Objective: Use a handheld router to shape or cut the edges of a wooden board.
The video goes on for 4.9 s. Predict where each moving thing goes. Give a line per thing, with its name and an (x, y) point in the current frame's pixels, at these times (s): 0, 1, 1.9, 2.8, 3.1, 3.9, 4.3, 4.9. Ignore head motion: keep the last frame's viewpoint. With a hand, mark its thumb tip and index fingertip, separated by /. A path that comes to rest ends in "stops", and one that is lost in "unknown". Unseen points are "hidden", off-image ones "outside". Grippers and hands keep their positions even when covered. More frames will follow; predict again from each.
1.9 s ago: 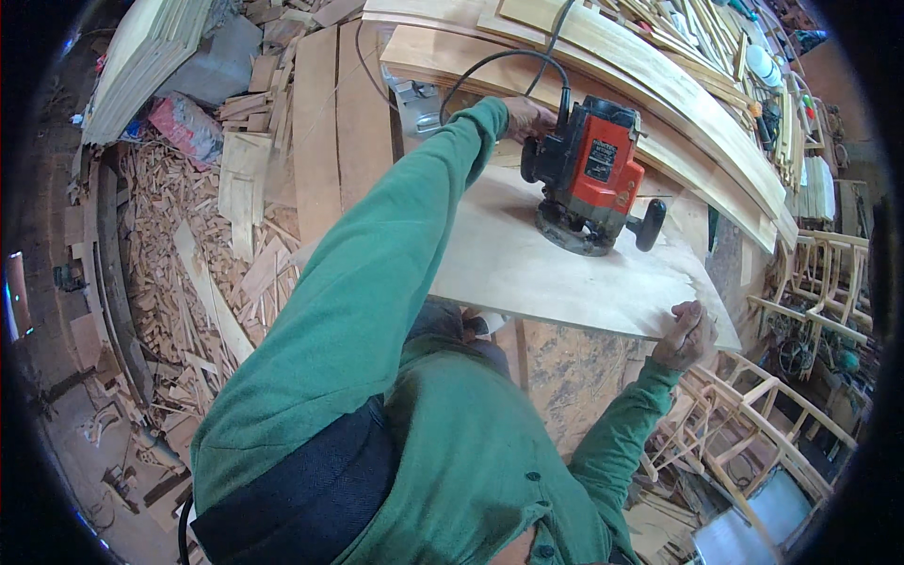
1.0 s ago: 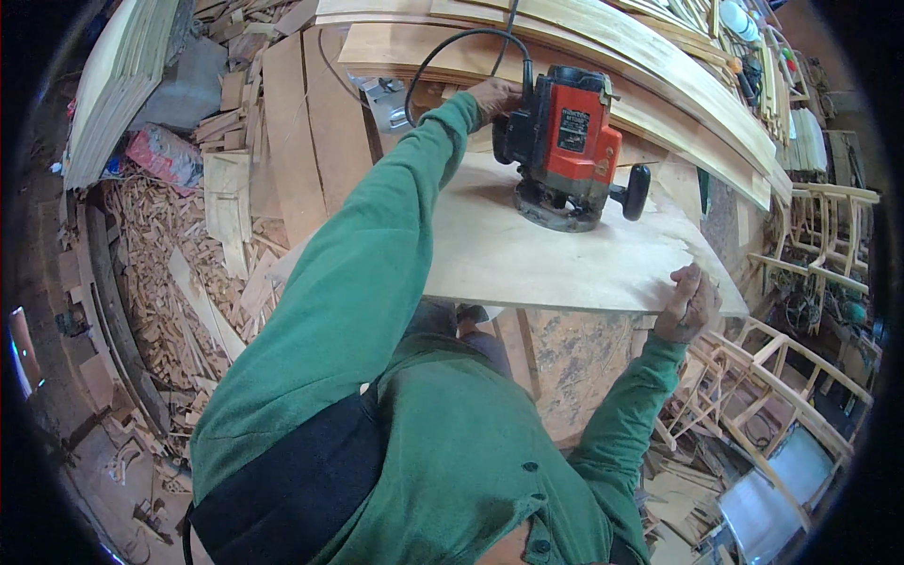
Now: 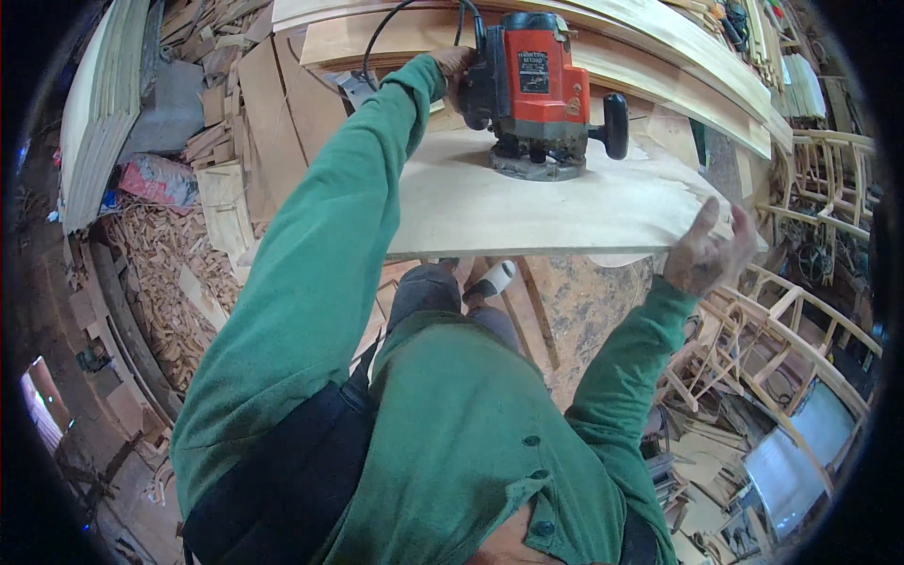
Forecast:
red and black plunge router: (537, 96) (536, 236) (543, 237) (539, 226) (539, 221) (537, 217) (537, 219) (549, 224)
pale rectangular plywood board: (530, 198) (521, 218) (524, 210) (516, 202) (516, 202) (516, 202) (516, 202) (523, 207)
left hand: (474, 59)/(484, 67) (500, 222)/(515, 211) (506, 224)/(520, 211) (513, 221)/(527, 208) (500, 222)/(513, 208) (500, 214)/(510, 205) (421, 248)/(392, 231) (392, 248)/(390, 256)
right hand: (713, 202)/(734, 207) (610, 293)/(596, 283) (616, 292)/(615, 298) (556, 193)/(556, 199) (559, 192)/(558, 198) (558, 188)/(560, 199) (560, 191)/(564, 208) (624, 286)/(624, 296)

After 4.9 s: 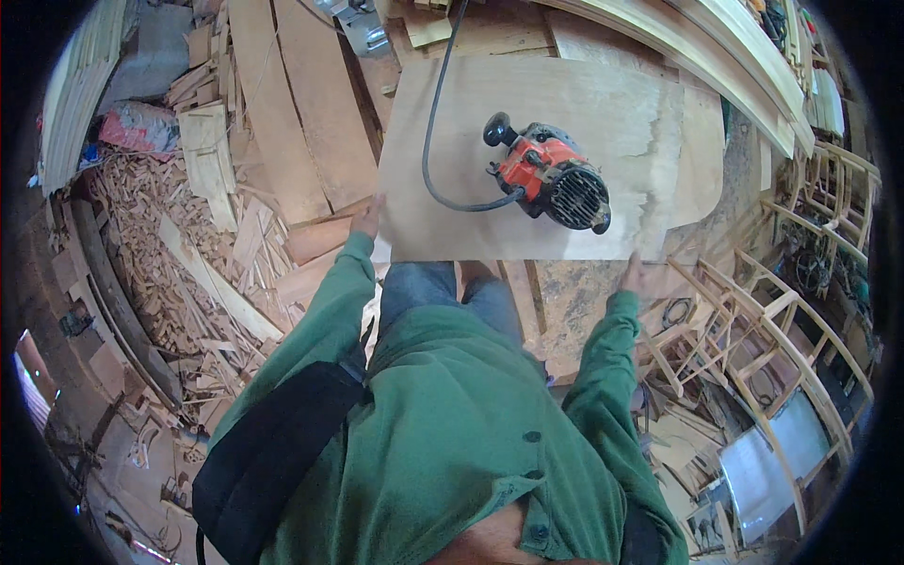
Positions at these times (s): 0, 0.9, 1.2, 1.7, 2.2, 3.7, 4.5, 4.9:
red and black plunge router: (551, 177) (555, 102) (555, 59) (560, 2) outside outside (602, 5) (608, 4)
pale rectangular plywood board: (525, 155) (510, 178) (517, 166) (540, 119) (534, 82) (510, 41) (522, 45) (522, 39)
left hand: (376, 197)/(374, 207) (348, 170)/(336, 172) (335, 147)/(321, 152) (320, 97)/(288, 99) (304, 80)/(280, 87) (563, 82)/(573, 81) (574, 79)/(573, 80) (554, 72)/(565, 78)
right hand: (631, 251)/(628, 261) (626, 250)/(619, 255) (661, 233)/(646, 234) (722, 171)/(698, 179) (742, 133)/(716, 145) (788, 162)/(763, 168) (797, 169)/(772, 179) (803, 171)/(777, 179)

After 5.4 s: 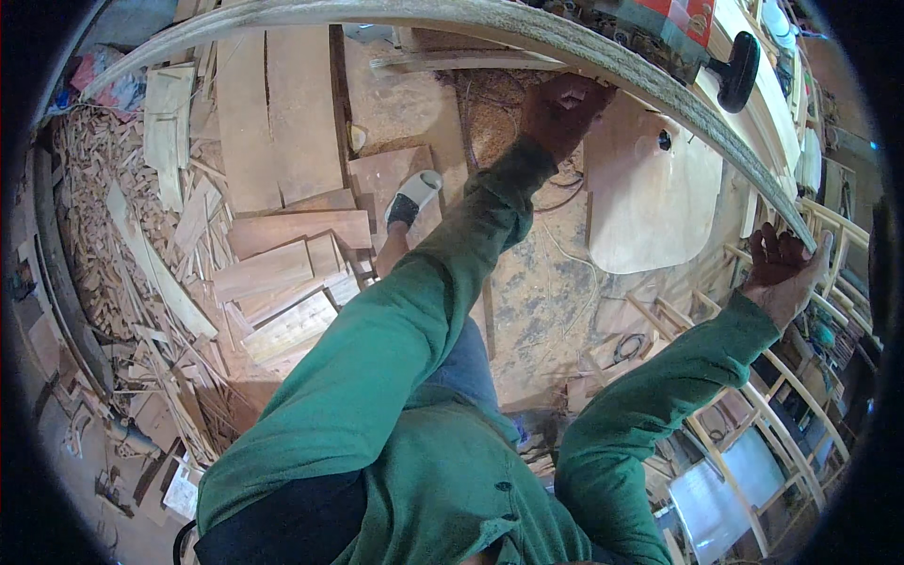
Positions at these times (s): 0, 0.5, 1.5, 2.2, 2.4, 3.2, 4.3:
red and black plunge router: (657, 28) (682, 31) (690, 22) (691, 16) (694, 21) (719, 40) (590, 48)
pale rectangular plywood board: (558, 38) (578, 38) (581, 37) (579, 36) (583, 39) (693, 105) (571, 170)
left hand: (603, 98)/(601, 102) (602, 87)/(605, 94) (620, 97)/(609, 91) (621, 93)/(618, 95) (622, 97)/(619, 99) (772, 167)/(795, 120) outside
right hand: (824, 242)/(797, 236) (827, 232)/(800, 229) (829, 230)/(802, 230) (830, 235)/(801, 236) (829, 240)/(801, 236) (820, 211)/(791, 204) (721, 288)/(714, 271)

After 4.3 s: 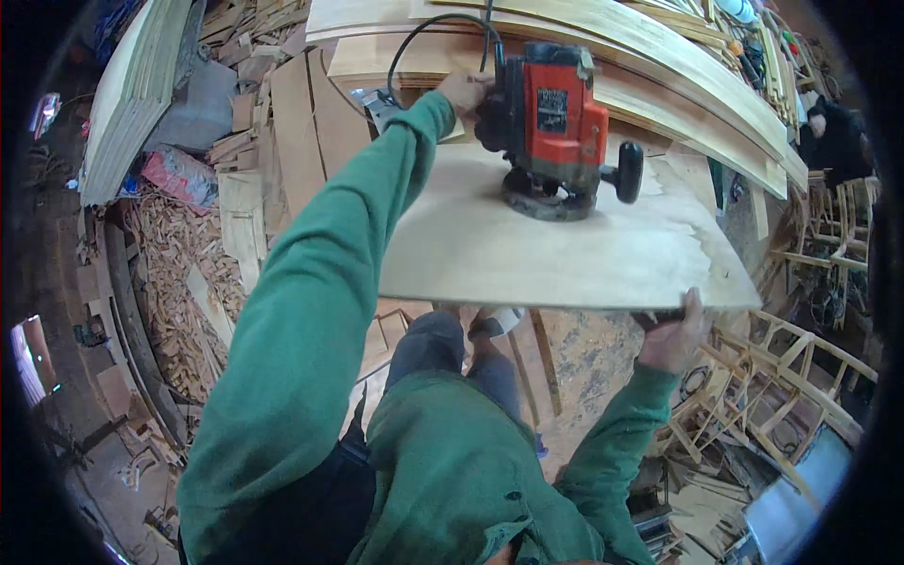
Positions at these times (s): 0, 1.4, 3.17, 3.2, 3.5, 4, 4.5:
red and black plunge router: (554, 130) (538, 262) (538, 249) stops
pale rectangular plywood board: (544, 237) (524, 242) (518, 233) stops
left hand: (495, 88)/(501, 92) (498, 214)/(496, 201) (509, 241)/(519, 230) (510, 240)/(519, 229) (509, 238)/(517, 228) (507, 234)/(532, 220) (501, 243)/(513, 219)
right hand: (690, 294)/(690, 281) (605, 327)/(592, 326) (567, 226)/(561, 235) stops

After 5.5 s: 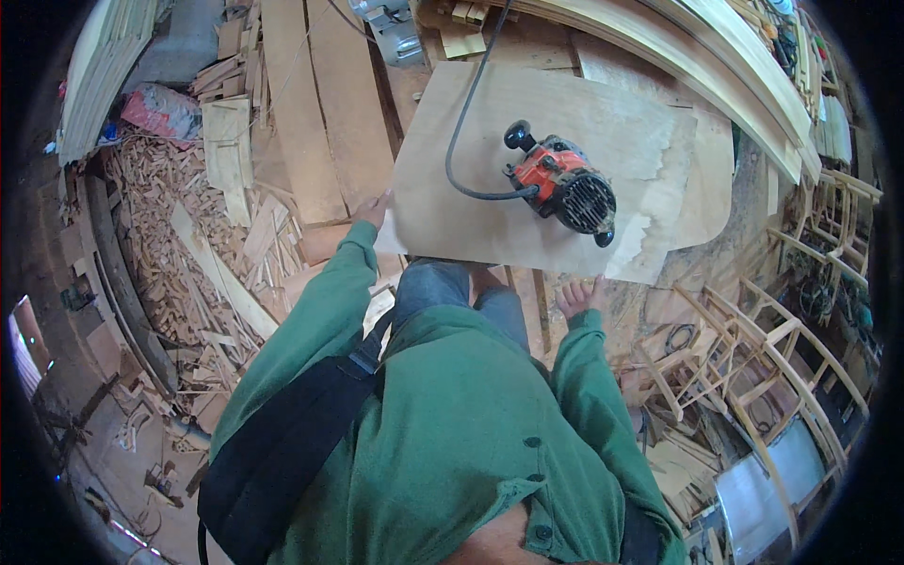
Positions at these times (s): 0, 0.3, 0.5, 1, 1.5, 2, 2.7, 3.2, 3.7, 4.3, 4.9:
red and black plunge router: (562, 184) (567, 168) (583, 157) (585, 96) (602, 56) (606, 32) (603, 17) (604, 13) (603, 14) (606, 10) (609, 7)
pale rectangular plywood board: (534, 169) (530, 174) (535, 175) (541, 177) (567, 154) (585, 133) (601, 119) (602, 109) (594, 111) (598, 93) (608, 79)
left hand: (385, 193)/(377, 200) (384, 193)/(376, 201) (381, 181)/(376, 194) (350, 144)/(336, 147) (350, 112)/(330, 110) (392, 91)/(372, 39) (473, 102)/(481, 71) (470, 91)/(480, 45) (468, 99)/(480, 56) (480, 75)/(484, 27) (479, 49)/(482, 6)
right hand: (599, 277)/(577, 282) (595, 263)/(577, 265) (596, 270)/(586, 268) (620, 267)/(608, 264) (669, 238)/(645, 241) (716, 198)/(678, 197) (766, 223)/(764, 225) (714, 173)/(721, 169) (716, 176)/(718, 172) (721, 158)/(725, 154) (711, 141)/(735, 131)

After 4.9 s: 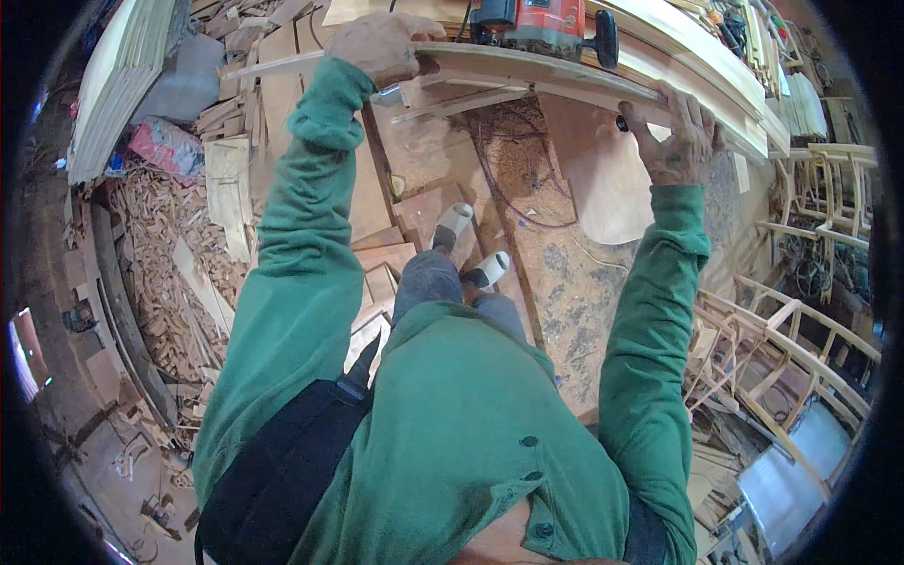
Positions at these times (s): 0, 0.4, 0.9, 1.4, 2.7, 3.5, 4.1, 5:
pale rectangular plywood board: (530, 71) (525, 66) (527, 62) (560, 65) (579, 75) (576, 68) stops
left hand: (431, 68)/(432, 35) (428, 54)/(440, 18) (427, 29)/outside (446, 82)/(434, 71) (513, 68)/(515, 63) (521, 65)/(524, 68) (520, 68)/(514, 64) (520, 67)/(510, 71)
right hand: (634, 104)/(656, 91) (644, 96)/(657, 78) (651, 82)/(670, 59) (652, 61)/(671, 28) (682, 90)/(687, 27) (691, 92)/(690, 34) (692, 99)/(696, 34) (694, 99)/(701, 39)

